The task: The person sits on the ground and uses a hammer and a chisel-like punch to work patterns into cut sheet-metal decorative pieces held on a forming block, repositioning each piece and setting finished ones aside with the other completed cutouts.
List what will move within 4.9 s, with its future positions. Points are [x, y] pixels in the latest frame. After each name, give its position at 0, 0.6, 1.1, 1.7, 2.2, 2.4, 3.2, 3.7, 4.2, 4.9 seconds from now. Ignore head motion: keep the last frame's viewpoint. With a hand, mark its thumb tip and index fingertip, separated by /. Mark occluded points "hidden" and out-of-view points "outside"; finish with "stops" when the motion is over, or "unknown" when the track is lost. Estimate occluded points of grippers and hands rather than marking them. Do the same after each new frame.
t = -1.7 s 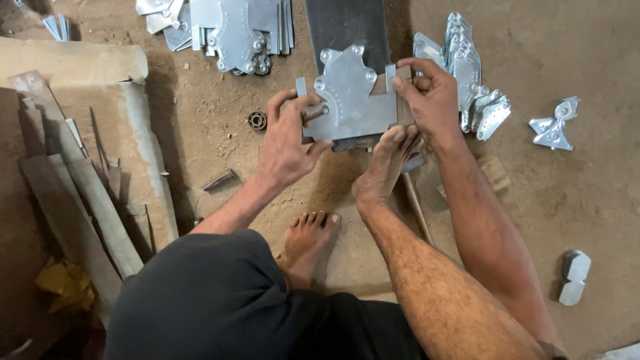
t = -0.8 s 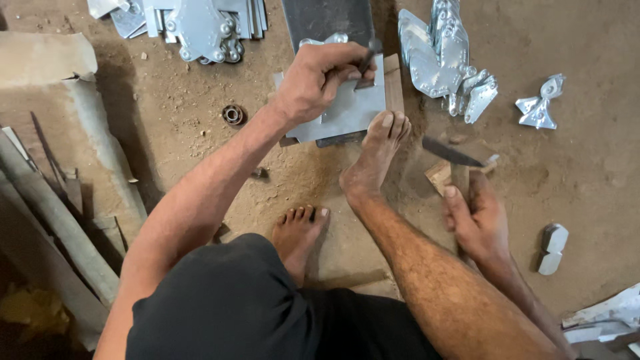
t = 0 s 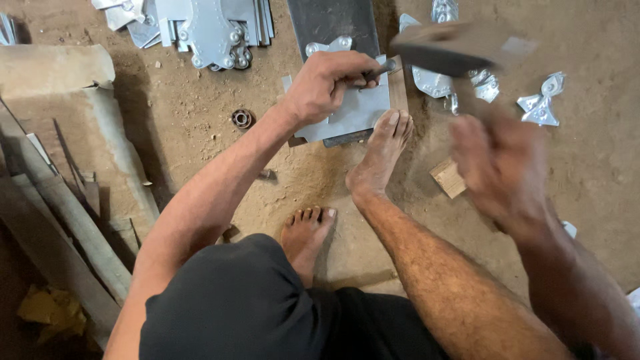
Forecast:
steel chisel-like punch: [379, 70] [378, 74] [379, 81] [379, 88] [379, 92] [380, 92] [380, 99] [380, 105] [357, 53] [358, 68]
steel hammer with wooden handle: [465, 90] [505, 109] [453, 99] [528, 120] [499, 125] [456, 105] [443, 109] [491, 145] [437, 145] [427, 84]
left hand: [340, 81]/[375, 68] [339, 86]/[376, 74] [339, 90]/[373, 78] [338, 96]/[373, 85] [339, 98]/[375, 88] [342, 99]/[376, 89] [345, 105]/[376, 98] [344, 109]/[377, 100] [346, 63]/[361, 55] [335, 80]/[366, 66]
right hand: [471, 126]/[464, 152] [466, 126]/[457, 142] [446, 142]/[441, 147] [463, 143]/[454, 156] [459, 152]/[455, 178] [457, 155]/[447, 178] [455, 164]/[445, 188] [467, 167]/[452, 189] [433, 180]/[422, 191] [449, 130]/[438, 151]

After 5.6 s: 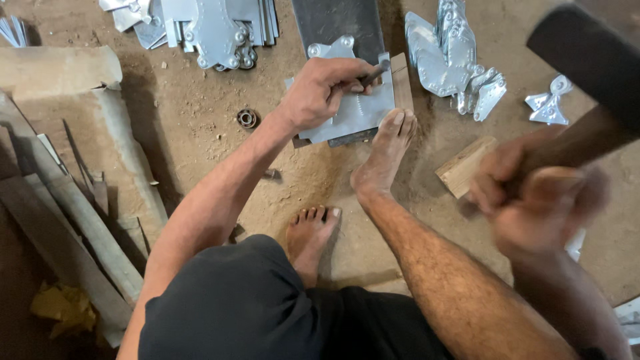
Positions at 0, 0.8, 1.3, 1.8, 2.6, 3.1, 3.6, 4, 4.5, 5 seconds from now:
shaped silver sheet-metal plate: [348, 104] [348, 104] [348, 104] [348, 104] [357, 87] [359, 70] [338, 59] stops
brown backing board: [402, 83] [402, 83] [402, 83] [402, 83] [401, 108] [402, 89] [397, 84] stops
steel chisel-like punch: [374, 73] [377, 85] [379, 92] [320, 89] [217, 83] [257, 73] [250, 22] [355, 38] [379, 67] [389, 71]
steel hammer with wooden handle: [590, 130] [546, 121] [566, 130] [419, 162] [408, 164] [408, 164] [408, 164] [405, 163] [443, 159] [545, 102]
left hand: [342, 83]/[374, 72] [341, 95]/[376, 84] [345, 100]/[376, 93] [347, 21]/outside [273, 106]/[251, 99] [303, 89]/[272, 90] [280, 43]/[278, 33] [344, 42]/[361, 24] [366, 81]/[383, 72] [362, 84]/[390, 66]
right hand: [510, 150]/[479, 167] [526, 162]/[485, 185] [524, 158]/[473, 176] [424, 179]/[432, 176] [370, 64]/[375, 44] [380, 60]/[378, 31] [421, 136]/[434, 129] [399, 179]/[415, 173] [440, 177]/[440, 181] [503, 144]/[490, 149]

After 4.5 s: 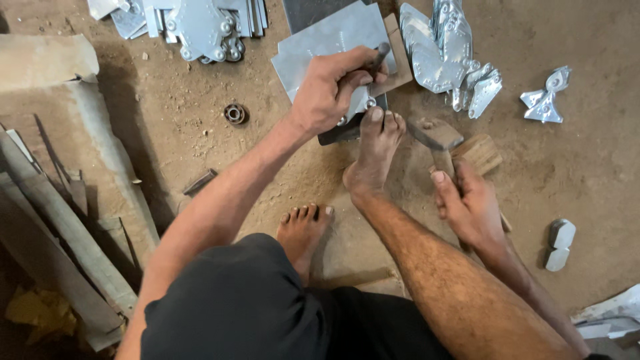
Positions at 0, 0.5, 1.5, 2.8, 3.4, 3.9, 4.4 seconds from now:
steel chisel-like punch: [376, 60] [387, 64] [383, 73] [387, 62] [391, 75] [394, 73] [330, 65]
steel hammer with wooden handle: [442, 158] [557, 100] [456, 90] [509, 110] [621, 148] [473, 96] [431, 142]
left hand: [362, 75]/[381, 66] [358, 77]/[388, 58] [358, 83]/[389, 64] [358, 77]/[385, 62] [359, 86]/[388, 76] [356, 79]/[392, 64] [325, 81]/[337, 69]
right hand: [438, 176]/[437, 179] [507, 144]/[493, 148] [471, 122]/[473, 145] [510, 147]/[487, 173] [494, 182]/[494, 168] [471, 138]/[467, 177] [430, 162]/[426, 183]

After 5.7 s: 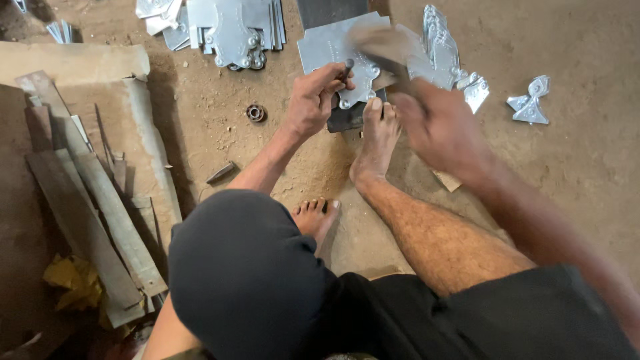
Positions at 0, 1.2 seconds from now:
steel hammer with wooden handle: [398, 72] [451, 62]
right hand: [409, 92]/[416, 108] [429, 100]/[429, 111]

